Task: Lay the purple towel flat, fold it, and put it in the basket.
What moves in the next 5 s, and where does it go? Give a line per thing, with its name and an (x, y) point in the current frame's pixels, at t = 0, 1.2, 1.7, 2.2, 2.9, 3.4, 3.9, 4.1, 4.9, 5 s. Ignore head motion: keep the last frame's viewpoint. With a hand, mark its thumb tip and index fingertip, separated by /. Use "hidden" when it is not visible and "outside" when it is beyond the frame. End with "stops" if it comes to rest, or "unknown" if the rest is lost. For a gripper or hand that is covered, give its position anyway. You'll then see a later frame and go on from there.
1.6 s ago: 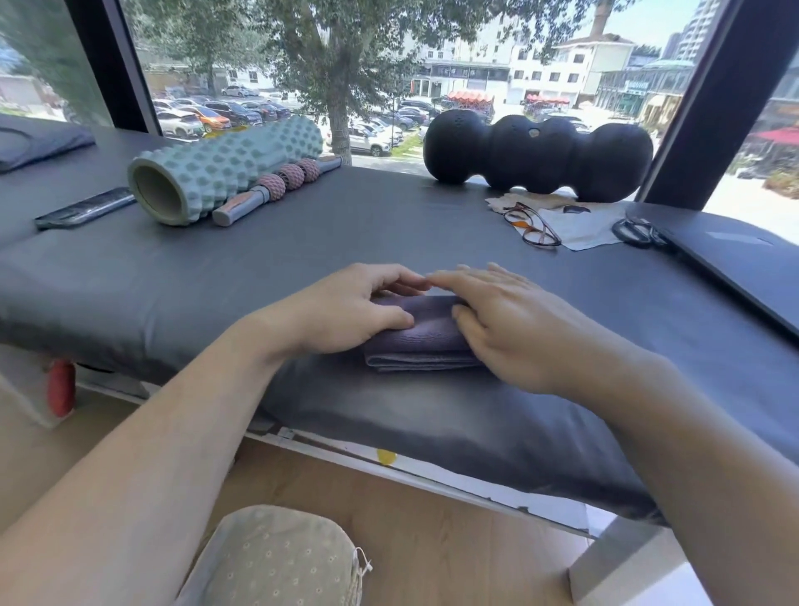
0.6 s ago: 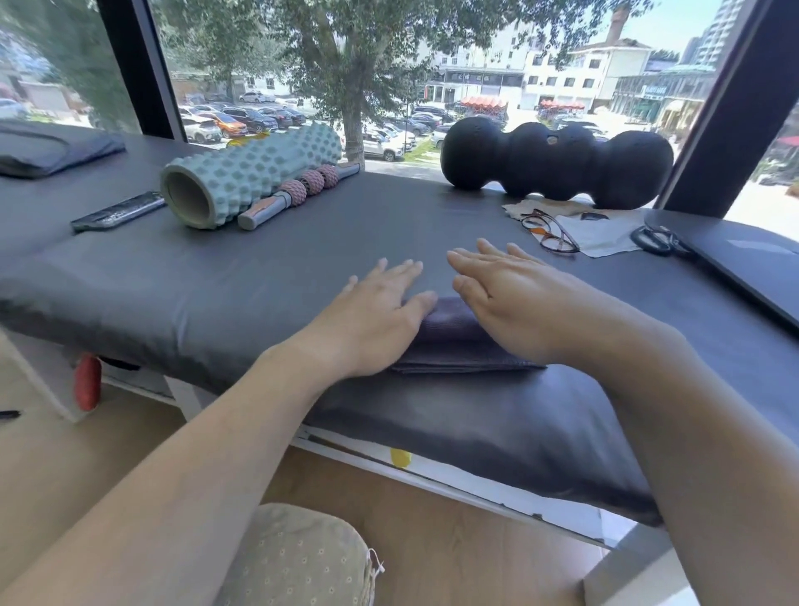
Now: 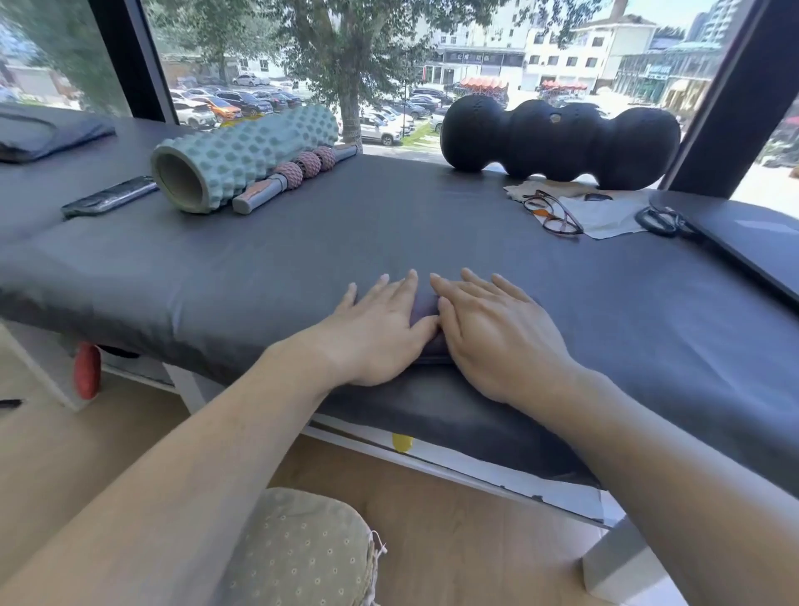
purple towel: (433, 340) (482, 306) (496, 306) (390, 326) (187, 471) (157, 536) (246, 554) (252, 553) (254, 564) (255, 563)
left hand: (434, 310)/(413, 271) (474, 326)/(464, 304) (448, 340)/(433, 308) (422, 336)/(409, 284) (206, 380)/(222, 380) (146, 432)/(136, 432) (178, 507)/(176, 492) (188, 511)/(183, 494) (162, 530)/(157, 512) (162, 531)/(157, 512)
right hand: (448, 302)/(434, 274) (466, 338)/(486, 300) (526, 351)/(538, 311) (427, 264)/(429, 208) (220, 476)/(210, 424) (178, 540)/(190, 517) (254, 570)/(257, 565) (252, 574)/(260, 573) (251, 580)/(259, 584) (251, 580)/(259, 581)

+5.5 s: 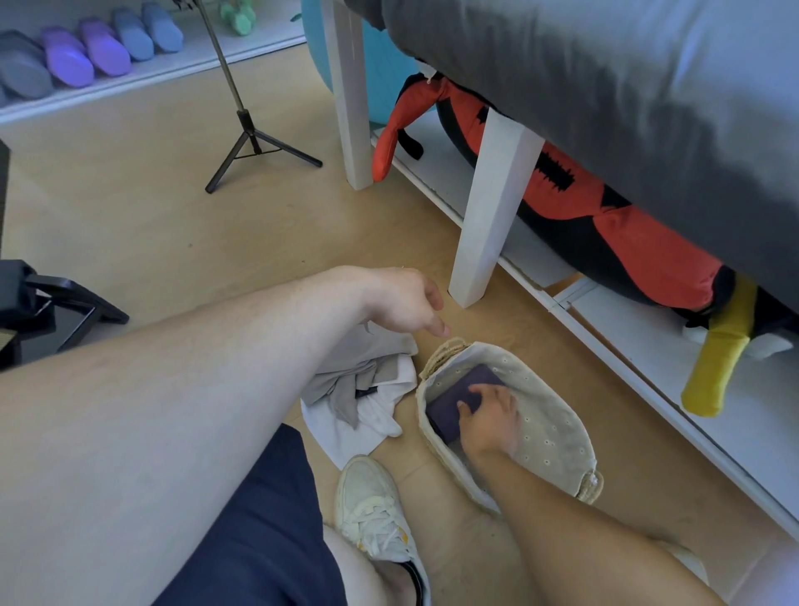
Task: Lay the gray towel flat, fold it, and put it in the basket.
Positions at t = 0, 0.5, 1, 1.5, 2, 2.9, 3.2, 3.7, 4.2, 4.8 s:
gray towel: (356, 366) (356, 366) (329, 345) (312, 349) (453, 396) hidden hidden outside outside hidden
left hand: (454, 328)/(442, 304) (391, 319)/(377, 302) (339, 333)/(330, 315) (347, 331)/(340, 304) (477, 214)/(498, 229) outside outside outside outside outside
right hand: (462, 403)/(475, 387) (435, 366)/(433, 365) (380, 367)/(389, 339) (365, 306)/(362, 311) (480, 172)/(495, 169) unknown

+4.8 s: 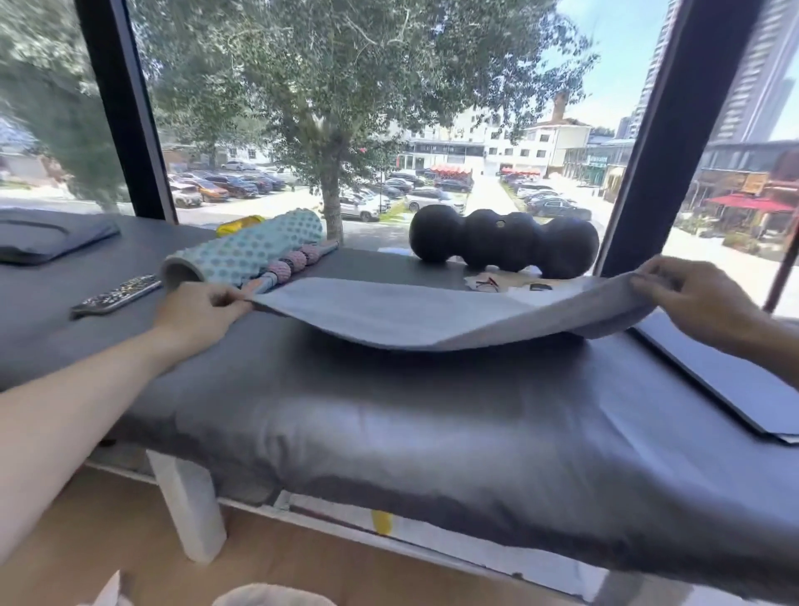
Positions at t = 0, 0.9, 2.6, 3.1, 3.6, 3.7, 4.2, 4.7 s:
gray towel: (437, 315) (416, 383) (438, 391) (469, 412) (451, 402) (419, 396) (363, 396) (350, 408)
left hand: (253, 303)/(257, 307) (368, 362)/(359, 341) unknown
right hand: (633, 280)/(629, 290) (435, 392)/(429, 359) (603, 341)/(602, 346) (655, 328)/(662, 330) (462, 246)/(460, 246) (426, 249)/(422, 249) (349, 268)/(344, 269) (324, 308)/(322, 304)

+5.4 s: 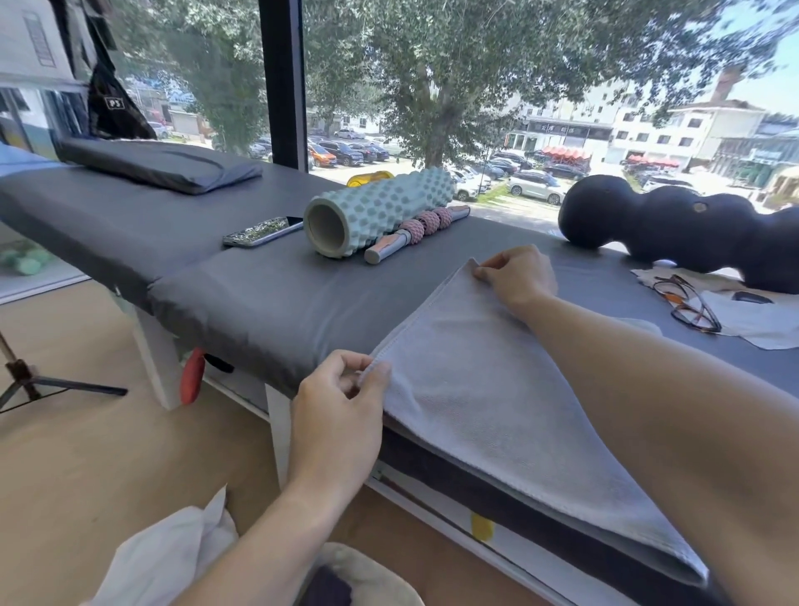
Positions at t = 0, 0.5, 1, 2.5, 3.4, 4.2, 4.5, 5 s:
gray towel: (512, 406) (500, 399) (488, 404) (633, 422) (633, 422) (633, 422) (670, 420) (746, 496)
left hand: (383, 356)/(383, 375) (349, 352)/(357, 376) (359, 363)/(342, 390) (598, 511)/(605, 480) (554, 383)/(511, 338) (550, 514)/(564, 441) (527, 459)/(550, 444) (540, 368)/(528, 410)
right hand: (477, 266)/(483, 271) (466, 262)/(486, 286) (453, 272)/(479, 289) (591, 391)/(562, 354) (726, 437)/(708, 393) outside/(758, 471) outside outside

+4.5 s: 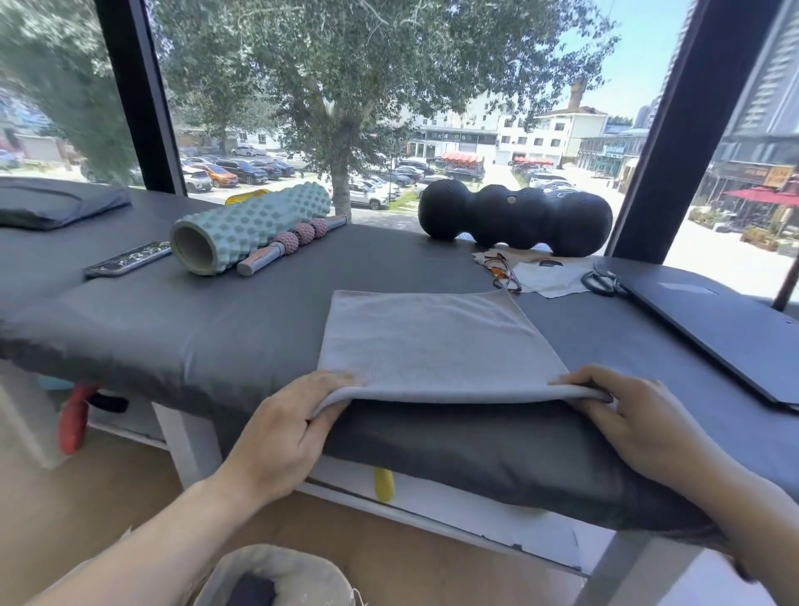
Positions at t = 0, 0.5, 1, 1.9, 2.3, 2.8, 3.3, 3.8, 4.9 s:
gray towel: (439, 350) (461, 382) (448, 363) stops
left hand: (342, 396)/(364, 384) (337, 328)/(343, 363) (359, 310)/(356, 326) (344, 321)/(344, 323) (398, 302)/(404, 295) (423, 373)/(408, 328) (466, 403)/(471, 357) (466, 402)/(487, 379) (411, 340)/(386, 312)
right hand: (578, 399)/(555, 395) (575, 354)/(587, 370) (519, 331)/(529, 336) (537, 333)/(528, 329) (525, 314)/(510, 297) (473, 375)/(477, 340) (481, 412)/(479, 362) (561, 406)/(553, 374) (508, 349)/(521, 325)

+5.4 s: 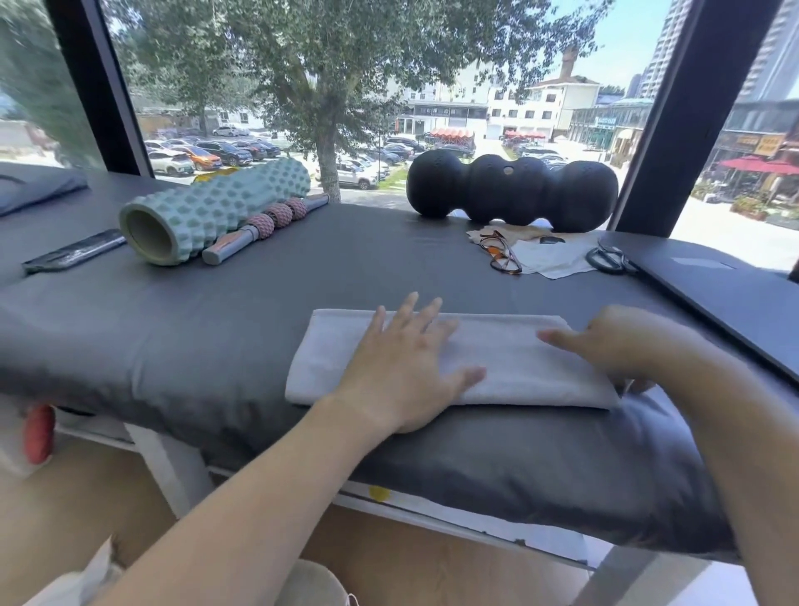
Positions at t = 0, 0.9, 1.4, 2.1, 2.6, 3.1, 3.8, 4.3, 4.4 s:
gray towel: (456, 357) (501, 344) (436, 346) (425, 362) (433, 362) (421, 348) (436, 342) (438, 379) (440, 387)
left hand: (480, 356)/(460, 311) (451, 358)/(433, 322) (387, 306)/(363, 343) (382, 324)/(376, 303) (400, 371)/(385, 314) (396, 338)/(393, 317) (384, 341)/(397, 308) (378, 356)/(377, 365) (372, 365)/(378, 377)
right hand: (534, 330)/(595, 365) (520, 245)/(535, 207) (397, 368)/(384, 331) (440, 325)/(460, 333) (480, 341)/(496, 317) (467, 338)/(453, 334) (478, 346)/(464, 315) (502, 370)/(481, 368) (510, 374)/(484, 384)

